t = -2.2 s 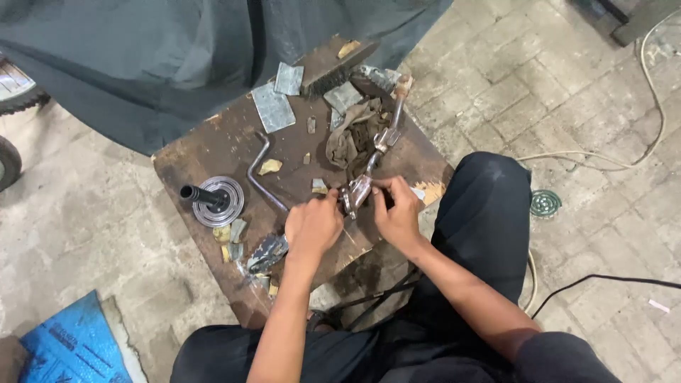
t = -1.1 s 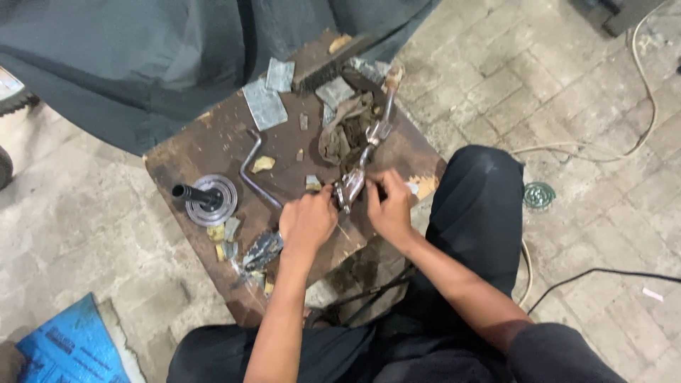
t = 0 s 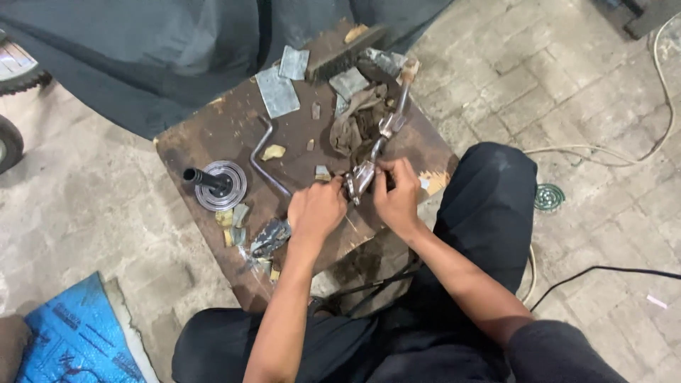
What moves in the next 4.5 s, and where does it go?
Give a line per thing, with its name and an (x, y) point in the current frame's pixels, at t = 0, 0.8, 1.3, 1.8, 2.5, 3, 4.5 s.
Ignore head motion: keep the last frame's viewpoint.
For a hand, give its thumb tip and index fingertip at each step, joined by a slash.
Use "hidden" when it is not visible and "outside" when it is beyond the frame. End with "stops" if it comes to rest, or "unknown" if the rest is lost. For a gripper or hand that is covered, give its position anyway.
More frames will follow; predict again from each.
small folded scrap of sandpaper: (377, 166) (376, 167) (377, 168) (380, 170) (375, 178) (362, 198) (369, 189)
right hand: (378, 169)/(379, 172) (377, 172)/(375, 176) (381, 171)/(376, 174) (383, 175)/(381, 171) (377, 182)/(373, 179) (362, 197)/(362, 202) (369, 190)/(371, 196)

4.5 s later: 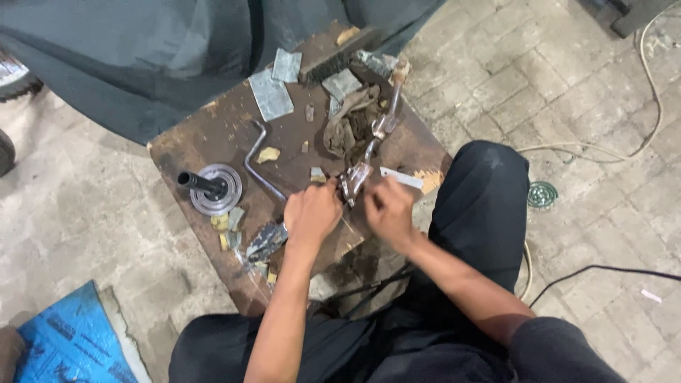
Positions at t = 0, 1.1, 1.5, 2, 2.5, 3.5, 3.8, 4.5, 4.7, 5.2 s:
small folded scrap of sandpaper: (365, 188) (364, 185) (366, 192) (363, 196) (361, 194) (360, 196) (363, 194) (360, 202) (359, 206) (365, 195)
right hand: (366, 189)/(367, 195) (369, 189)/(370, 200) (371, 192)/(371, 201) (363, 194)/(365, 202) (363, 196)/(361, 198) (363, 196)/(361, 198) (366, 193)/(365, 196) (357, 201)/(360, 204) (362, 200)/(365, 208) (369, 193)/(372, 202)

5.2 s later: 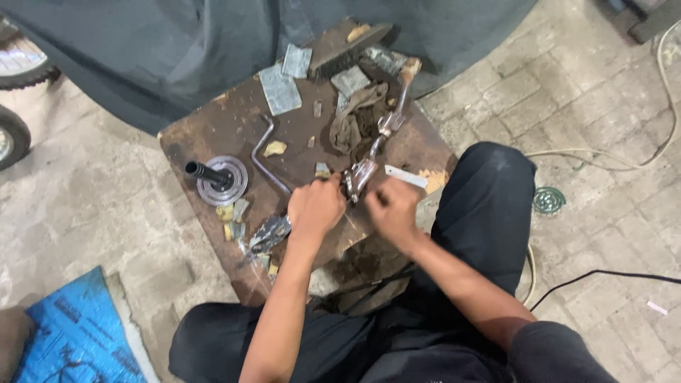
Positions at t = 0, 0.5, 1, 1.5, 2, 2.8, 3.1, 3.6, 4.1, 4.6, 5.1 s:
small folded scrap of sandpaper: (368, 191) (376, 178) (377, 175) (374, 180) (369, 185) (370, 184) (375, 178) (376, 178) (368, 192) (367, 192) (375, 180)
right hand: (372, 189)/(375, 198) (378, 180)/(376, 186) (378, 177)/(378, 183) (378, 177)/(380, 184) (370, 182)/(370, 186) (371, 184)/(369, 185) (377, 180)/(377, 180) (378, 178)/(378, 183) (370, 189)/(370, 190) (369, 191)/(366, 191) (376, 184)/(376, 180)

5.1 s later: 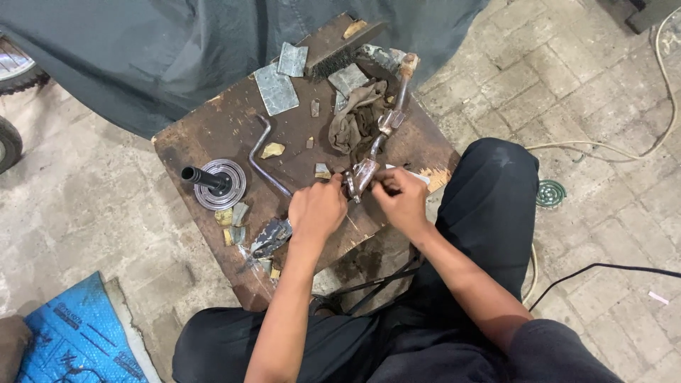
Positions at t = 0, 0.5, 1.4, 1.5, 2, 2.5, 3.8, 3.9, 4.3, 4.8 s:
metal motorcycle footrest bar: (363, 174) (364, 174) (362, 165) (359, 160) (340, 144) (358, 167) (367, 177) stops
left hand: (335, 192)/(336, 180) (350, 206)/(342, 180) (352, 198)/(335, 170) (352, 194)/(334, 174) (340, 182)/(319, 182) (350, 202)/(330, 194) (359, 212)/(339, 180) (358, 212)/(340, 181) (353, 213)/(340, 180) (352, 214)/(338, 181)

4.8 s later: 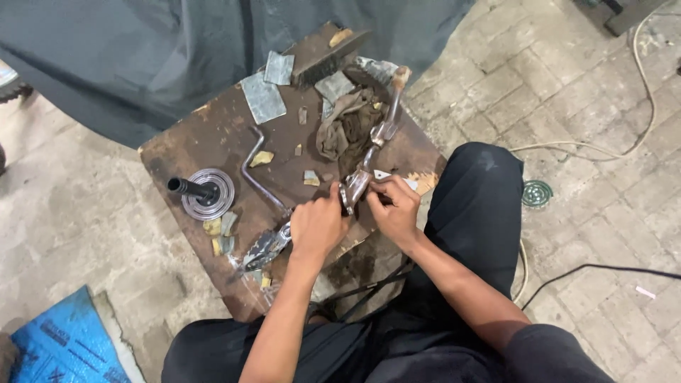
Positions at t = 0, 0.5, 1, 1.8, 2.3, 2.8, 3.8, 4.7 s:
small folded scrap of sandpaper: (369, 188) (374, 181) (371, 185) (372, 179) stops
right hand: (372, 186)/(370, 191) (376, 182)/(372, 182) (375, 188)/(372, 185) (373, 184)/(372, 178) (373, 187)/(372, 182) (373, 180)/(373, 180) (367, 184)/(366, 179) (367, 182)/(369, 174)

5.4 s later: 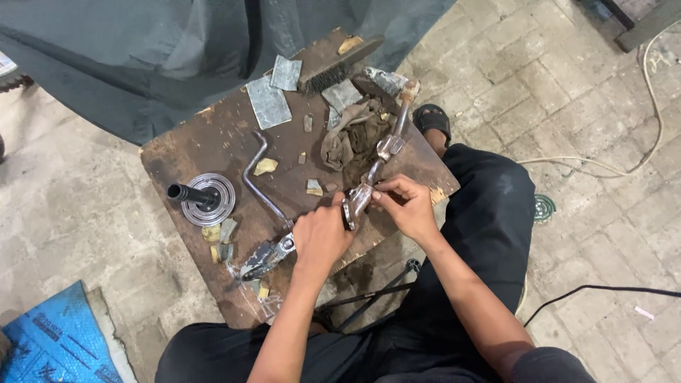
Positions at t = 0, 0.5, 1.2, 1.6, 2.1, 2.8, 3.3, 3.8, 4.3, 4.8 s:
small folded scrap of sandpaper: (373, 190) (374, 191) (365, 212) (365, 215) (365, 215) (362, 218) (367, 211) (371, 203) (371, 199) (365, 212)
right hand: (371, 197)/(373, 192) (371, 196)/(374, 193) (365, 212)/(366, 210) (367, 215)/(365, 213) (367, 214)/(367, 213) (361, 217)/(361, 219) (369, 212)/(367, 215) (373, 204)/(372, 207) (371, 201)/(370, 204) (367, 210)/(366, 216)

